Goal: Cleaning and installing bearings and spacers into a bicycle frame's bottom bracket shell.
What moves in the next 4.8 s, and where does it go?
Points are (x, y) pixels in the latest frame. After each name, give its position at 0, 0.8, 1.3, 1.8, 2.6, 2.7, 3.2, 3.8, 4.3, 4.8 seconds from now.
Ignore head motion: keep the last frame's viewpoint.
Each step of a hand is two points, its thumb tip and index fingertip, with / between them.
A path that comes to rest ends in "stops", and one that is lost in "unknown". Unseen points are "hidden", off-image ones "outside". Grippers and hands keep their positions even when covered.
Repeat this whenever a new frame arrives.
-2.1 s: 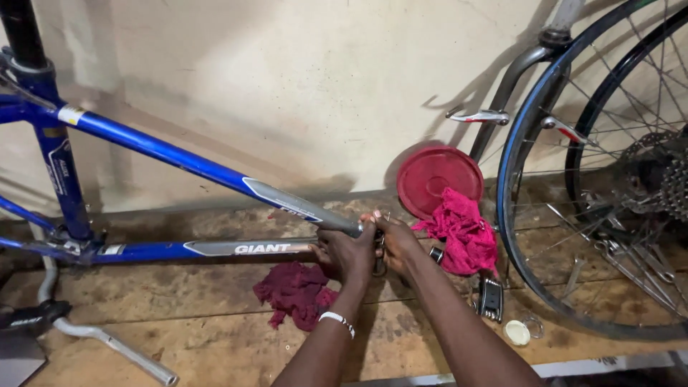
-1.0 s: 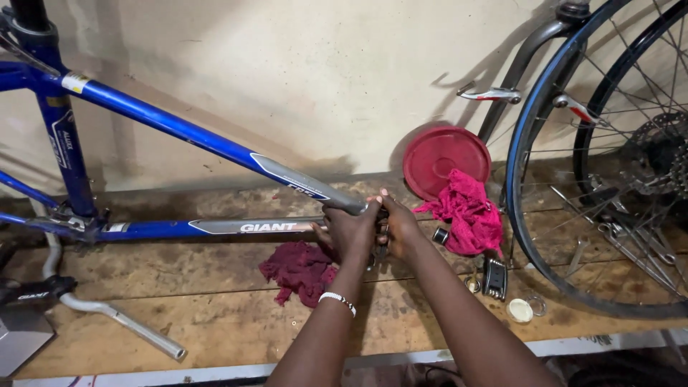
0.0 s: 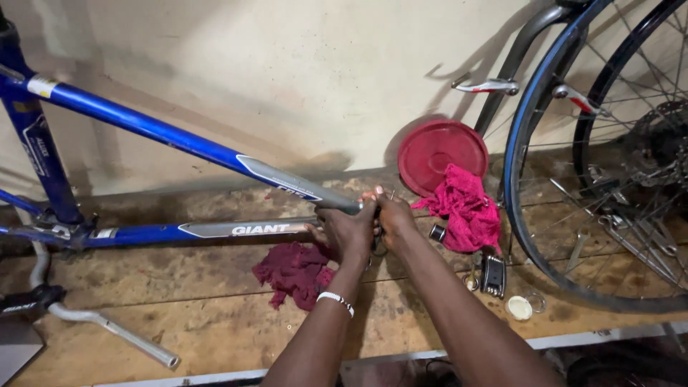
black bearing ring: hidden hidden hidden hidden (377, 206) (377, 206) (378, 202) (401, 209) (419, 231) (418, 245)
small black-handled screwdriver: hidden hidden hidden hidden (382, 249) (386, 250) (394, 239) (399, 245) (434, 254) (434, 274)
left hand: (374, 202)/(328, 205) (373, 202)/(332, 206) (375, 203)/(331, 206) (375, 200)/(328, 203) (355, 205)/(333, 208) (344, 206)/(329, 209) (351, 223)/(333, 216) (350, 235)/(344, 230) (412, 241)/(411, 219) (411, 246)/(410, 241)
right hand: (374, 185)/(365, 196) (381, 189)/(372, 196) (378, 189)/(367, 195) (383, 196)/(371, 191) (399, 207)/(387, 209) (400, 208)/(389, 208) (386, 201)/(389, 200) (397, 209)/(390, 205) (421, 231)/(414, 225) (425, 239)/(417, 236)

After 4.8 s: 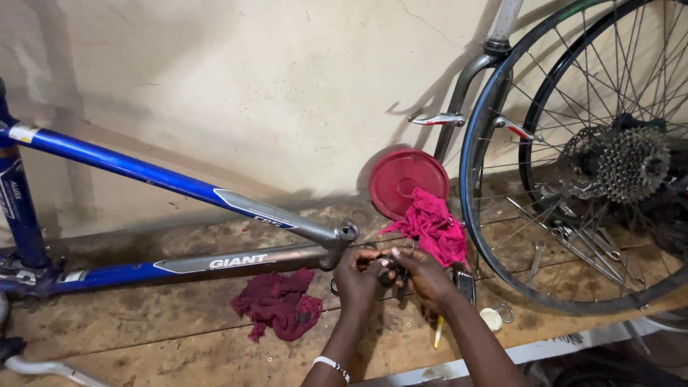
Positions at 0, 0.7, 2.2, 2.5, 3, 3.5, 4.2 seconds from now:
right hand: (392, 253)/(385, 251) (388, 261)/(391, 257) (389, 256)/(390, 251) (390, 249)/(390, 253) (384, 269)/(381, 261) (385, 261)/(392, 257) (401, 252)/(402, 249)

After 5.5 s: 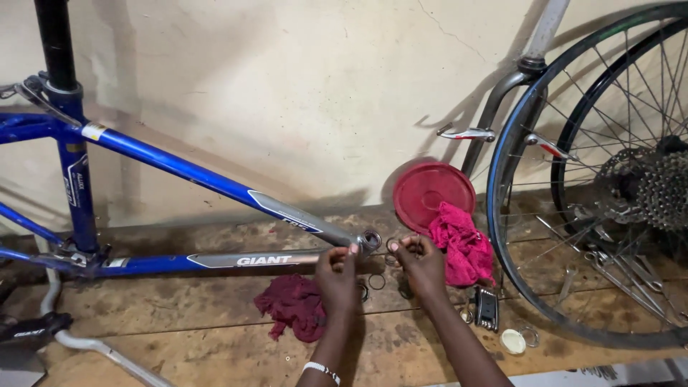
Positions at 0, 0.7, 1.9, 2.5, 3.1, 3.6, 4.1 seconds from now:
black bearing ring: (393, 245) (368, 236) stops
left hand: (352, 247)/(349, 253) (355, 242)/(335, 238) (363, 229)/(345, 235) (363, 229)/(349, 236) (363, 231)/(350, 238) (332, 267)/(316, 257) (341, 290)/(341, 280)
right hand: (395, 245)/(402, 245) (367, 245)/(372, 239) (368, 248)/(370, 238) (369, 244)/(371, 240) (374, 241)/(381, 229) (379, 291)/(375, 269) (379, 290)/(383, 272)

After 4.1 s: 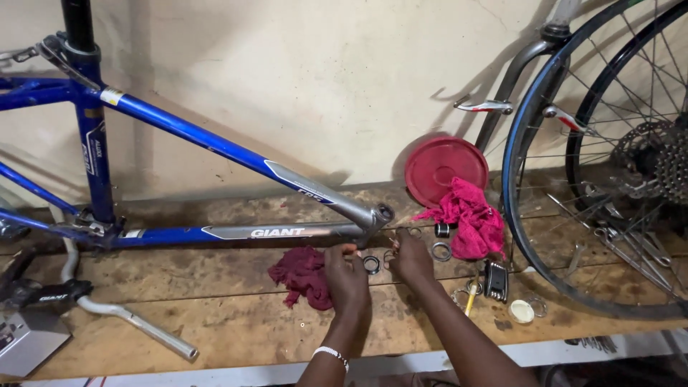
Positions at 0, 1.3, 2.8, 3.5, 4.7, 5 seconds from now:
dark maroon rag: (300, 276) (405, 203) (380, 199) (329, 288) (292, 276) (292, 276)
thin metal spacer ring: (390, 256) hidden hidden (401, 210) (402, 211) (395, 195)
small black-handled screwdriver: (394, 245) hidden (394, 243) (409, 242) (416, 241) hidden
left hand: (356, 260)/(355, 251) (393, 196)/(396, 192) (381, 164)/(383, 177) (319, 254)/(324, 263) (374, 210)/(353, 226) (371, 214)/(354, 226)
right hand: (392, 262)/(395, 245) (392, 220)/(390, 211) (385, 211)/(392, 197) (410, 208)/(408, 202) (402, 209)/(403, 207) (400, 198)/(403, 195)

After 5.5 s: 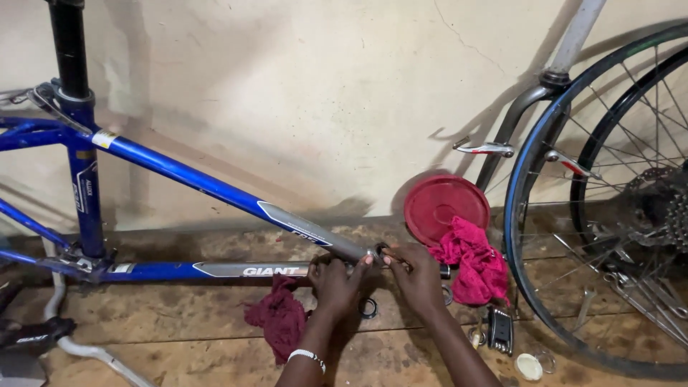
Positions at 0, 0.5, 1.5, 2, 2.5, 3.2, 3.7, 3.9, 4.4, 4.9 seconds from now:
small black-handled screwdriver: hidden hidden (399, 265) (410, 272) hidden hidden (406, 277) stops
left hand: (367, 257)/(350, 275) (368, 260)/(353, 271) (378, 243)/(340, 254) (379, 248)/(344, 255) stops
right hand: (385, 259)/(384, 249) (385, 260)/(381, 252) (383, 249)/(386, 241) (389, 248)/(389, 245) (387, 242)/(388, 237) (387, 241)/(384, 237) (392, 252)/(389, 244) (390, 256)/(388, 246) (394, 251)/(390, 245) (394, 250)/(391, 244)

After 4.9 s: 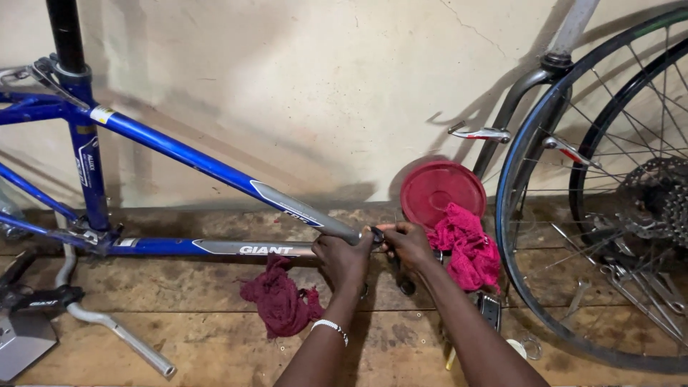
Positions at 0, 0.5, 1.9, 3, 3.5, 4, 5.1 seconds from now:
left hand: (371, 233)/(334, 237) (370, 238)/(318, 233) (365, 244)/(372, 241) (377, 256)/(371, 244) (372, 259)/(371, 239) (378, 242)/(369, 241) (369, 231)/(368, 230)

